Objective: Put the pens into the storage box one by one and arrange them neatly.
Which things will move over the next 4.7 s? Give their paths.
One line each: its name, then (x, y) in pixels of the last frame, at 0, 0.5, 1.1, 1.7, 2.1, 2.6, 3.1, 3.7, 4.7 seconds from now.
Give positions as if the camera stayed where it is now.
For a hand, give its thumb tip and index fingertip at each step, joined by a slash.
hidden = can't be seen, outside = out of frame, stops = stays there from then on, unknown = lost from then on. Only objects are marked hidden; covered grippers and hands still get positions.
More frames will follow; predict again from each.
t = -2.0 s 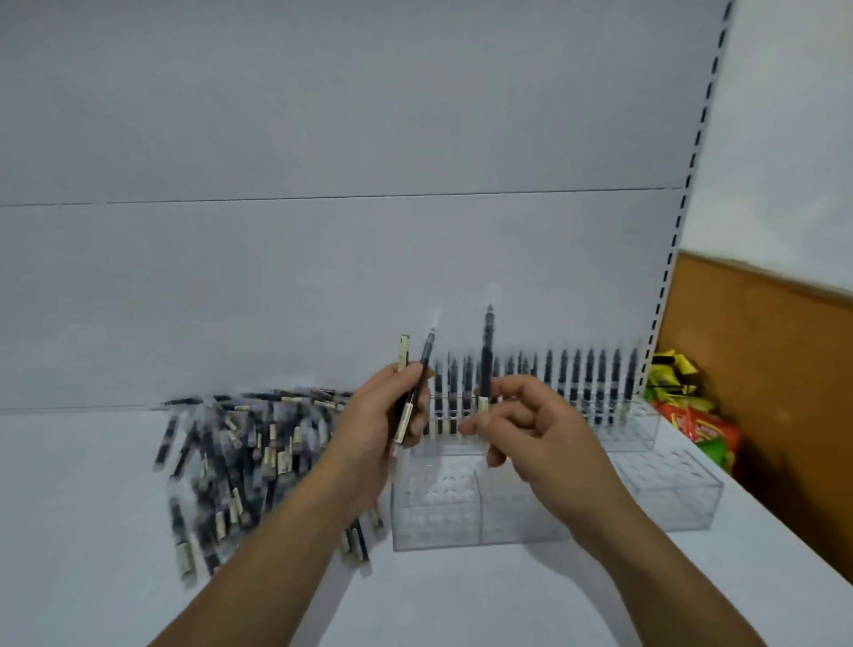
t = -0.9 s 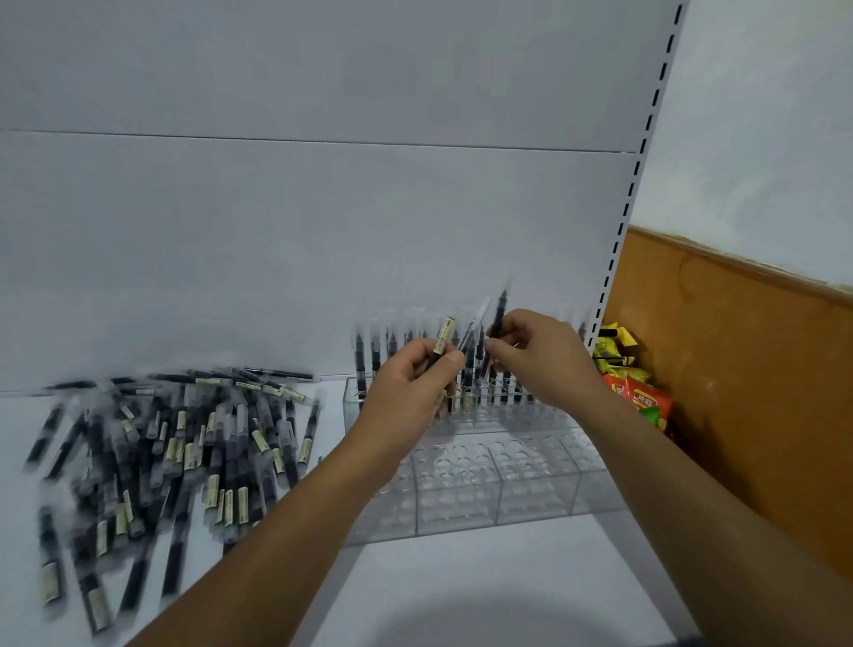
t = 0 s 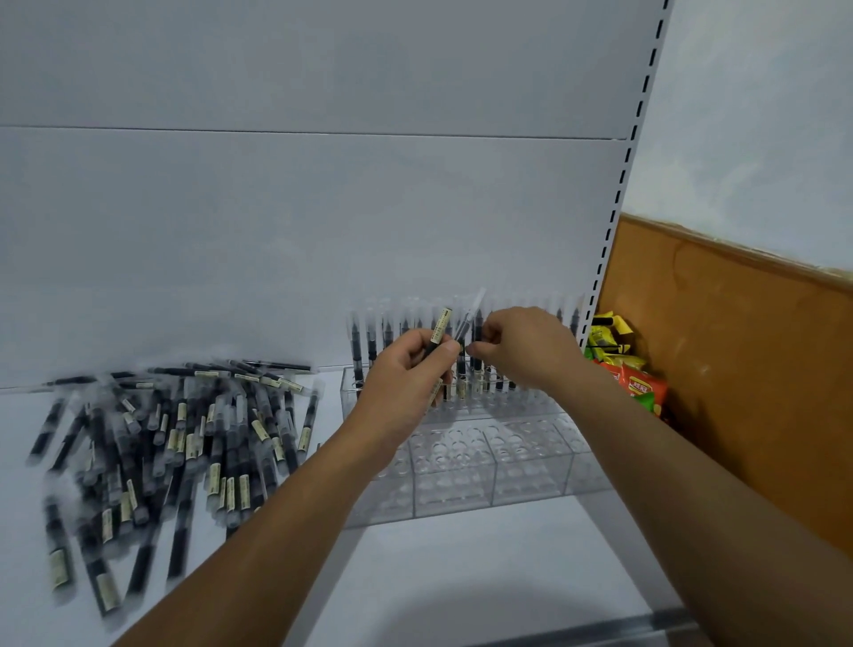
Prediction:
black gel pen: (457, 341) (458, 338) (531, 294) (499, 349) hidden hidden hidden hidden hidden
black gel pen: (426, 354) (429, 354) (427, 356) (431, 360) (434, 365) (470, 350) (520, 331) (509, 349) hidden
left hand: (454, 339)/(459, 349) (456, 338)/(462, 351) (454, 346)/(461, 350) (458, 348)/(465, 354) (466, 354)/(470, 364) (454, 350)/(454, 349) (498, 393)/(480, 357) (498, 397)/(484, 365) (373, 345)/(374, 332)
right hand: (465, 338)/(488, 347) (467, 329)/(461, 336) (545, 271)/(542, 275) (486, 343)/(495, 346) (464, 321)/(463, 328) (505, 333)/(500, 330) (517, 323)/(516, 312) (505, 336)/(513, 341) (445, 348)/(454, 354)

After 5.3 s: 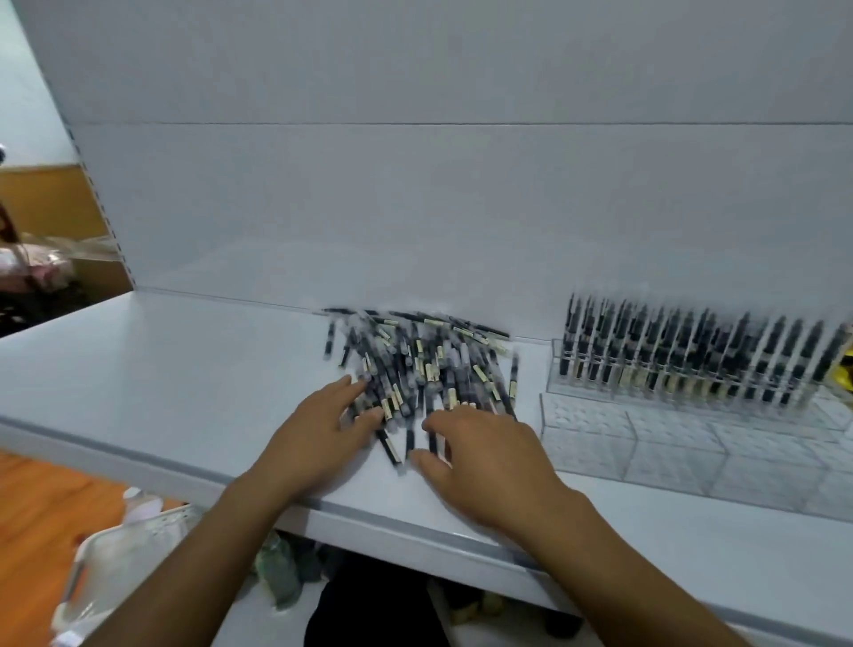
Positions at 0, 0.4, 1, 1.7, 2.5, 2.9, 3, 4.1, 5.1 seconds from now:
black gel pen: hidden hidden hidden (433, 443) (522, 398) (763, 312) (838, 311) (777, 334) hidden
black gel pen: hidden hidden (339, 404) (328, 377) (434, 338) (656, 307) (705, 315) (737, 337) (776, 325)
black gel pen: hidden hidden (334, 405) (322, 377) (423, 329) (644, 297) (695, 304) (726, 329) (731, 334)
left hand: (382, 403)/(369, 372) (391, 415)/(372, 379) (345, 417)/(343, 387) (328, 380)/(334, 394) (433, 337)/(456, 333) (660, 300)/(689, 291) (711, 308)/(742, 304) (735, 341)/(756, 343) (737, 344)/(758, 352)
right hand: (407, 439)/(418, 421) (395, 448)/(421, 461) (422, 451)/(411, 445) (399, 449)/(416, 450) (533, 396)/(527, 380) (746, 359)/(735, 347) (787, 359)/(794, 354) (766, 337)/(773, 330) (793, 315)/(785, 324)

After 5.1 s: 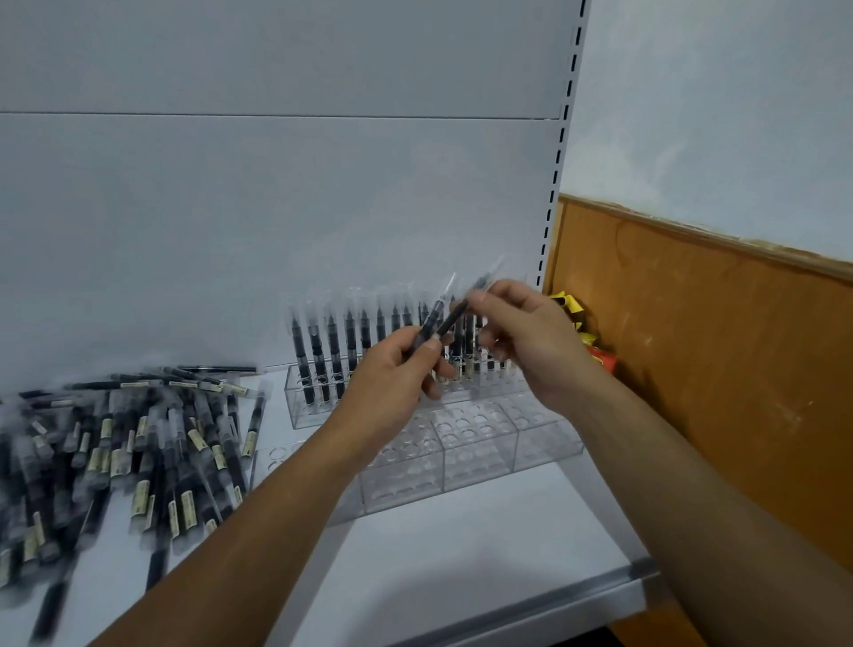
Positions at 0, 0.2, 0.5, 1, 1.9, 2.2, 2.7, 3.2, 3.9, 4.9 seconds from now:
black gel pen: (460, 310) (524, 268) (501, 302) (491, 334) hidden hidden hidden hidden hidden hidden
black gel pen: (428, 327) (421, 325) (428, 328) (429, 332) (520, 296) (509, 296) (502, 334) hidden hidden hidden
black gel pen: hidden hidden hidden hidden hidden hidden hidden hidden (125, 602) (113, 577)
left hand: (434, 336)/(452, 340) (427, 334)/(446, 325) (432, 337)/(450, 328) (436, 340)/(452, 330) (491, 391)/(478, 355) (493, 390)/(479, 357) (493, 388)/(477, 359) (363, 363)/(355, 336) (59, 545)/(56, 487) (48, 508)/(2, 504)
right hand: (470, 298)/(467, 306) (538, 252)/(536, 257) (506, 274)/(513, 278) (485, 323)/(496, 331) (525, 270)/(529, 272) (509, 274)/(514, 273) (488, 318)/(505, 325) (463, 312)/(472, 320) (52, 642)/(100, 617) (140, 568)/(88, 602)

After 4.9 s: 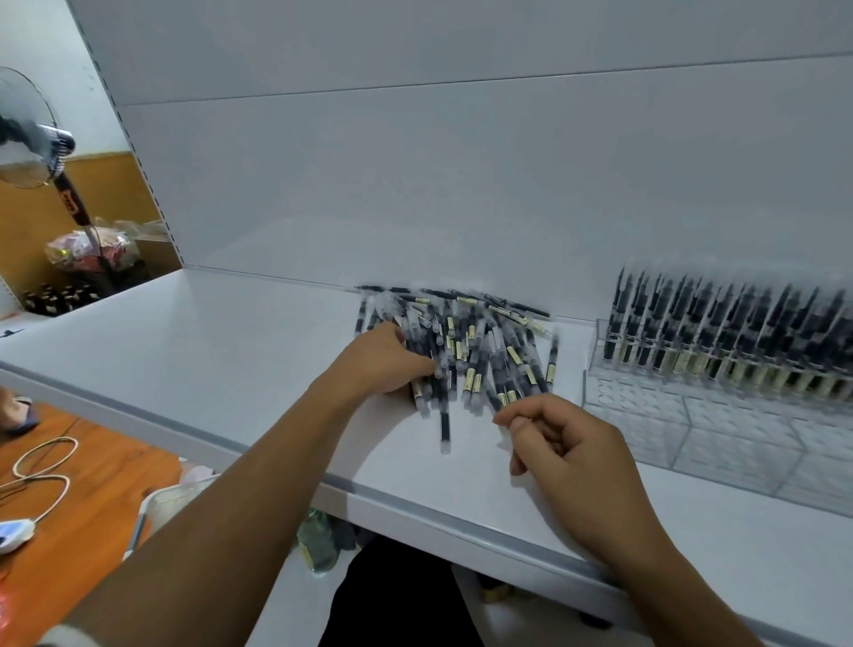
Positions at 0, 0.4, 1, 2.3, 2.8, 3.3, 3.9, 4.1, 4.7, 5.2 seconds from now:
black gel pen: (503, 420) (510, 409) (556, 342) outside outside outside outside outside hidden hidden
black gel pen: hidden (405, 375) (485, 327) outside outside outside outside outside outside outside
black gel pen: hidden (400, 372) (479, 306) outside outside outside outside outside outside outside
left hand: (433, 363)/(414, 350) (420, 360)/(421, 357) (486, 322)/(505, 305) (845, 331)/outside (851, 332)/outside outside (852, 334)/outside (849, 335)/outside outside (847, 325)/outside
right hand: (514, 424)/(492, 428) (508, 422)/(501, 417) (543, 399)/(535, 388) outside outside outside outside outside outside outside

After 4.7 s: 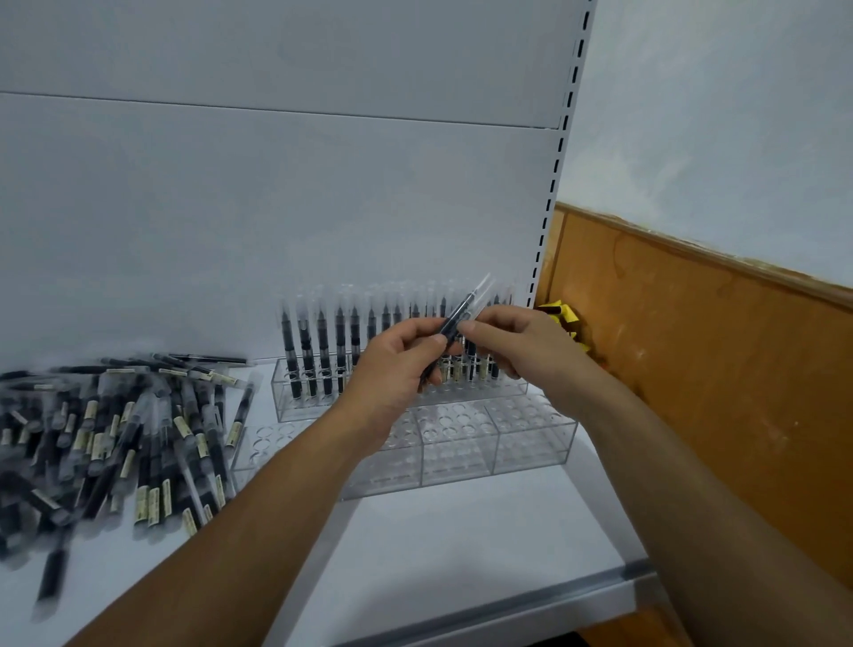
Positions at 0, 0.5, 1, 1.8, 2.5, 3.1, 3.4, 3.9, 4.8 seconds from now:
black gel pen: (457, 332) (535, 292) (511, 337) hidden hidden hidden hidden hidden hidden
black gel pen: (449, 324) (441, 316) (442, 318) (455, 314) (315, 319) (287, 362) (285, 361) hidden hidden
left hand: (442, 337)/(453, 321) (433, 331)/(442, 313) (436, 334)/(444, 315) (453, 334)/(454, 307) (304, 394)/(282, 353) (297, 396)/(284, 368) (278, 407)/(271, 354) (13, 491)/(12, 440) outside
right hand: (460, 325)/(460, 339) (550, 265)/(549, 267) (509, 312)/(518, 315) (472, 286)/(468, 303) (322, 278)/(329, 293) (278, 341)/(289, 345) (276, 342)/(291, 350) (110, 443)/(149, 444) outside/(1, 490)

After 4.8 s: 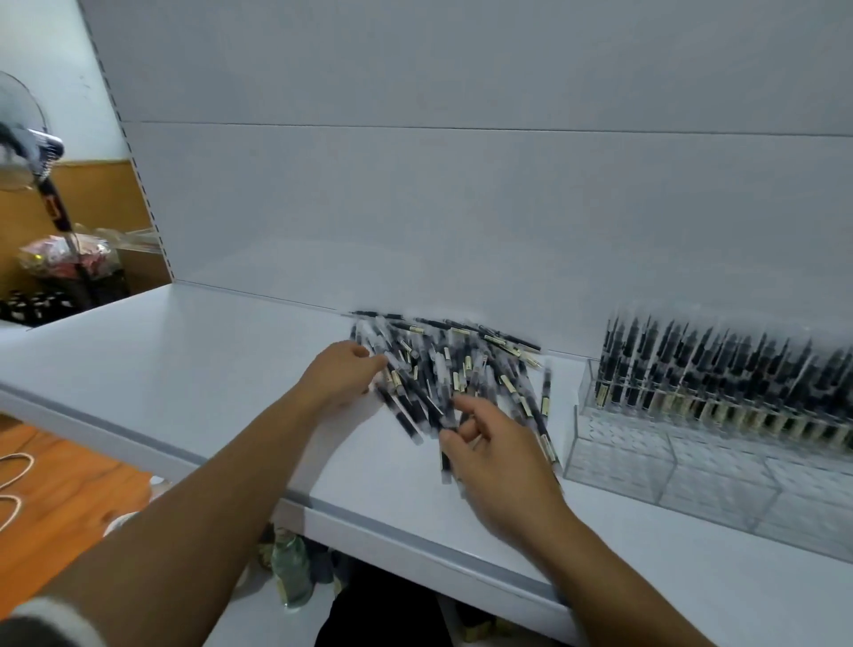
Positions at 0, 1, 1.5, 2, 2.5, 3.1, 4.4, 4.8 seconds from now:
black gel pen: (458, 420) (458, 407) (459, 408) (487, 389) (706, 326) (639, 349) hidden hidden
black gel pen: (369, 364) (363, 378) (373, 383) (420, 351) (580, 339) (579, 354) (685, 328) (648, 369)
black gel pen: hidden hidden hidden (406, 350) (559, 340) (558, 352) (570, 363) (574, 367)
left hand: (385, 357)/(376, 365) (379, 384)/(364, 383) (384, 403)/(370, 381) (432, 352)/(434, 335) (584, 340)/(590, 325) (581, 357)/(587, 343) (592, 365)/(604, 353) (591, 367)/(607, 358)
right hand: (442, 425)/(441, 389) (451, 422)/(457, 387) (453, 422)/(452, 383) (477, 408)/(486, 377) (701, 319)/(693, 323) (633, 341)/(638, 339) (712, 290)/(709, 293) (648, 360)/(649, 360)

